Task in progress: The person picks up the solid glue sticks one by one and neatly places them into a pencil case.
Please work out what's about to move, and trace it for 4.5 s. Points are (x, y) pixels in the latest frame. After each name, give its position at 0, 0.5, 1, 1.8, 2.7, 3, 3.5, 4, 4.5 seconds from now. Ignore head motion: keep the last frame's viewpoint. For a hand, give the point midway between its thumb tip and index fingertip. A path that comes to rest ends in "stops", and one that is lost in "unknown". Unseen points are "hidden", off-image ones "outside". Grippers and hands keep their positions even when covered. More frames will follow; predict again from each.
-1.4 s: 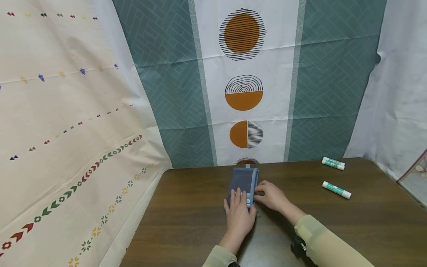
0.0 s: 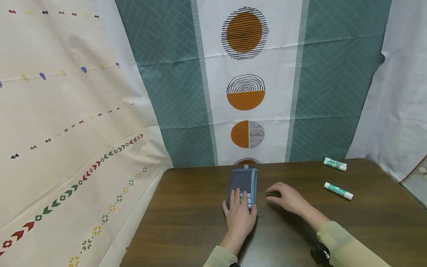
right hand: (265, 196) (287, 191) (318, 189) (343, 192) (347, 194) (347, 195) (347, 197) stops

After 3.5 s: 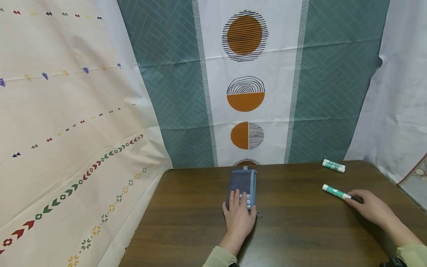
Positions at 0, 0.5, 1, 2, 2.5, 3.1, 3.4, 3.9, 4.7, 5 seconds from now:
green and white glue stick: (336, 192) (336, 193) (336, 192) (320, 189) (300, 188) (280, 188) (272, 189) (261, 189) (250, 191) (247, 191)
right hand: (345, 198) (347, 201) (347, 200) (330, 193) (310, 193) (289, 193) (281, 193) (269, 192) (258, 193) (254, 193)

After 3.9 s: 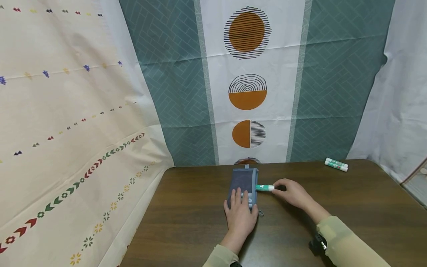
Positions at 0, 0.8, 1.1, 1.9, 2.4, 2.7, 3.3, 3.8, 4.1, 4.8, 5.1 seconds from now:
green and white glue stick: (263, 188) (252, 190) (249, 189) (246, 189) stops
right hand: (271, 190) (259, 192) (256, 192) (255, 191) (254, 190) (253, 190) (254, 191) (255, 190) (261, 187) (288, 181) (301, 178)

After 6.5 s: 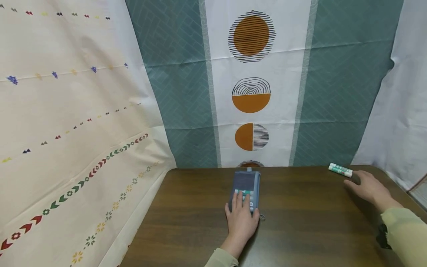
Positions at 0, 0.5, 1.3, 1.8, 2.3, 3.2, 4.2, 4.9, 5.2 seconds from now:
green and white glue stick: (340, 172) (340, 172) (340, 172) (338, 172) (336, 174) (335, 176) (333, 179) (316, 177) (307, 178)
right hand: (349, 177) (349, 177) (347, 177) (347, 179) (345, 179) (345, 182) (343, 185) (324, 183) (315, 182)

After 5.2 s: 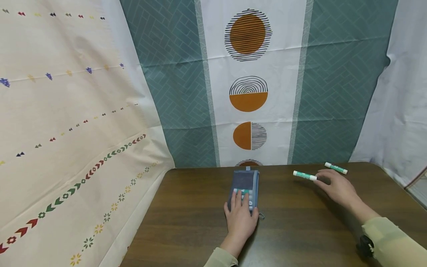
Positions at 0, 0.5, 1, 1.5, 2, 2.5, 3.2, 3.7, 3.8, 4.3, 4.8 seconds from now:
green and white glue stick: (305, 176) (291, 177) (276, 181) (267, 185) (261, 186) (255, 187) (251, 187) (247, 187) stops
right hand: (313, 180) (298, 181) (284, 184) (275, 187) (269, 189) (263, 190) (257, 189) stops

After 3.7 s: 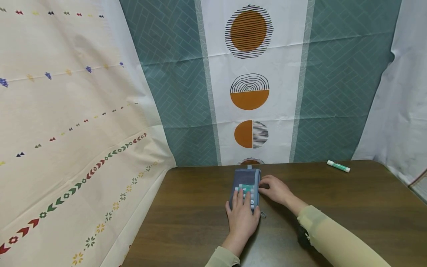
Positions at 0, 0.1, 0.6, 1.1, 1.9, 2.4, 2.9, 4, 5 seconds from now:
right hand: (257, 188) (256, 188) (256, 189) (256, 188) (279, 181) (297, 177) (312, 170) (342, 166) (344, 169)

